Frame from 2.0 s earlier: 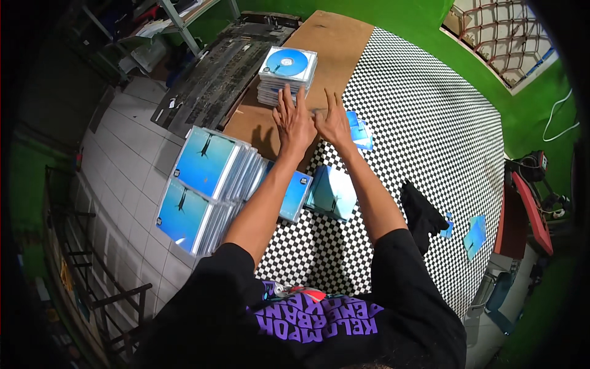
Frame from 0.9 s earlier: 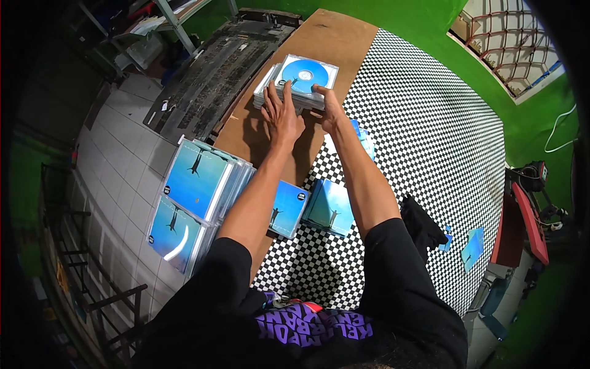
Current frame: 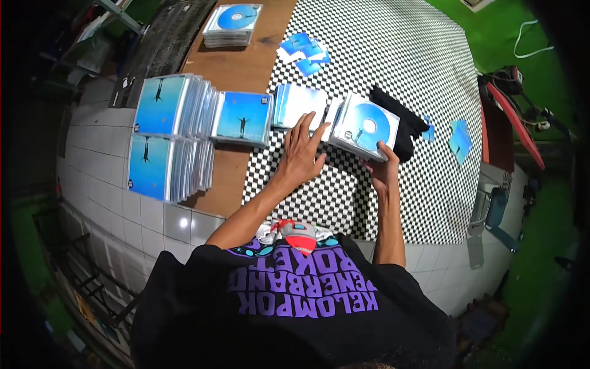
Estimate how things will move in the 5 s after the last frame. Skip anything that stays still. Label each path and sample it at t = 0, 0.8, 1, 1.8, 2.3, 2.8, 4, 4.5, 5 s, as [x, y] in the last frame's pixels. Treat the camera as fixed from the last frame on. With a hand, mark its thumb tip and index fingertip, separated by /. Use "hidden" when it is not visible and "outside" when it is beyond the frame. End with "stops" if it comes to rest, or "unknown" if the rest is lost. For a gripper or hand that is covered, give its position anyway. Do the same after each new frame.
stack of clear CD cases with blue discs: [365, 128] [353, 121] [357, 99] stops
clear CD case with blue disc: [368, 125] [357, 120] [357, 157] [338, 176] [336, 186] [336, 186] [350, 160] [350, 168] [350, 168]
left hand: [322, 155]/[327, 125] [331, 166]/[325, 135] [332, 183]/[321, 148] [342, 207]/[313, 182] [329, 208]/[327, 162] [333, 206]/[318, 165] [323, 174]/[330, 165] [312, 193]/[317, 172] [316, 189]/[306, 164]
right hand: [380, 138]/[371, 136] [369, 131]/[382, 118] [373, 162]/[383, 148] [337, 188]/[344, 171] [348, 182]/[355, 164] [350, 183]/[353, 167] [357, 198]/[347, 185] [344, 213]/[343, 195] [308, 134]/[303, 116]

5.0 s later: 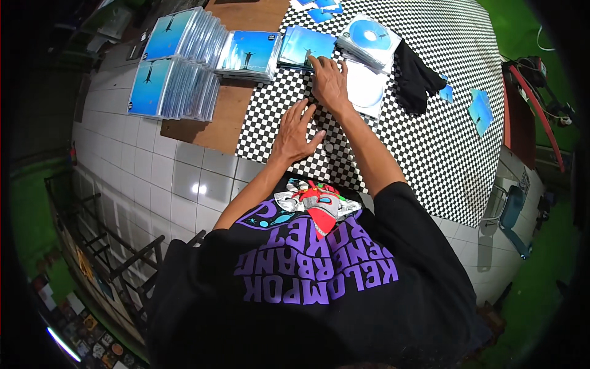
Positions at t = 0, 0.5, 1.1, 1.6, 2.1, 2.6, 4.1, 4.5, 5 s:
clear CD case with blue disc: [363, 100] [363, 100] [363, 100] [363, 100] [363, 100] [363, 100] [363, 100] [363, 100] [348, 118]
blue CD cover booklet: [308, 47] [344, 85] [351, 167] [342, 170] [339, 167] [335, 166] [346, 127] [350, 128] [342, 141]
left hand: [321, 132]/[311, 105] [313, 129]/[312, 105] [322, 151]/[327, 135] [323, 149]/[327, 135] [323, 147]/[327, 136] [323, 145]/[328, 129] [320, 147]/[328, 126] [320, 147]/[327, 128] [316, 150]/[318, 132]
right hand: [316, 76]/[310, 57] [363, 105]/[364, 90] [370, 178]/[380, 158] [339, 174]/[350, 153] unknown

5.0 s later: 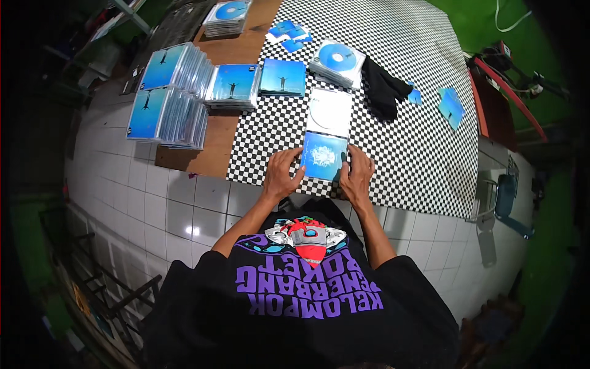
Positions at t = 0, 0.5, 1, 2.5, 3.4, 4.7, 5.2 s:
clear CD case with blue disc: [327, 133] [326, 132] [326, 132] [326, 132] [327, 133] [324, 107] [323, 119]
blue CD cover booklet: [324, 156] [323, 155] [323, 155] [323, 155] [324, 156] [323, 112] [323, 119]
small blue card: [292, 45] [292, 45] [296, 45] [298, 40] [329, 110] hidden hidden
left hand: [302, 167]/[302, 150] [303, 119]/[296, 106] [314, 125]/[299, 110] [313, 127]/[299, 110] [306, 165]/[303, 144] [313, 112]/[304, 88] [314, 115]/[304, 89]
right hand: [346, 163]/[350, 146] [313, 89]/[306, 79] [294, 58]/[298, 47] [304, 43]/[306, 36] [342, 169]/[353, 153] [354, 95]/[351, 89] [343, 103]/[343, 96]

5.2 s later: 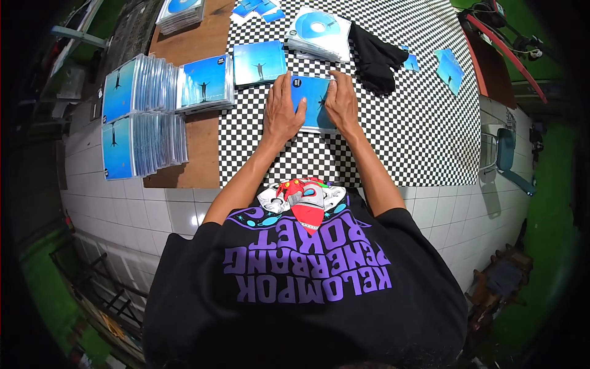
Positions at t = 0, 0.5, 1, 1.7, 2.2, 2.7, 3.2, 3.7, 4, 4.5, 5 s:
clear CD case with blue disc: [313, 103] [311, 108] [313, 108] [324, 107] [318, 123] stops
blue CD cover booklet: [313, 103] [311, 108] [313, 108] [323, 107] [321, 115] [318, 123] stops
black cloth: [376, 59] [376, 59] [376, 59] [360, 79] [340, 107] [305, 112] [316, 107] [308, 85] [302, 102] [316, 57] [313, 86]
left hand: [302, 100]/[286, 73] [308, 108]/[296, 84] [309, 110]/[295, 85] [328, 105]/[325, 76] [309, 126]/[316, 109] [273, 115]/[276, 95] [290, 85]/[287, 63] [287, 58]/[291, 38] [290, 84]/[286, 67] [267, 36]/[269, 16] [248, 46]/[238, 37]
right hand: [333, 81]/[331, 72] [320, 99]/[321, 80] [337, 87]/[348, 64] [362, 105]/[357, 82] [349, 141]/[337, 107] [333, 130]/[338, 110] [319, 107]/[321, 100] [334, 88]/[321, 87] [310, 99]/[292, 95] [359, 28]/[360, 34] [377, 48]/[378, 50]

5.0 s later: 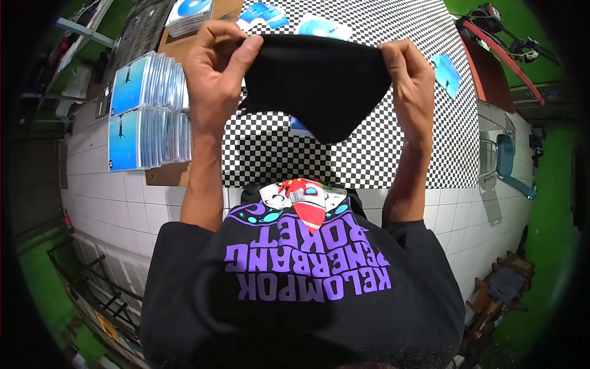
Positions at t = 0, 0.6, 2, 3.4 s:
clear CD case with blue disc: [301, 125] [301, 125] [301, 125] [306, 108]
blue CD cover booklet: [301, 125] [301, 125] [301, 125] [293, 112]
black cloth: [315, 81] [315, 120] [352, 111] [314, 116]
left hand: [256, 44]/[247, 35] [290, 151]/[289, 137] [343, 125]/[340, 99] [305, 142]/[300, 84]
right hand: [374, 47]/[376, 49] [340, 150]/[343, 141] [346, 112]/[347, 100] [314, 136]/[299, 108]

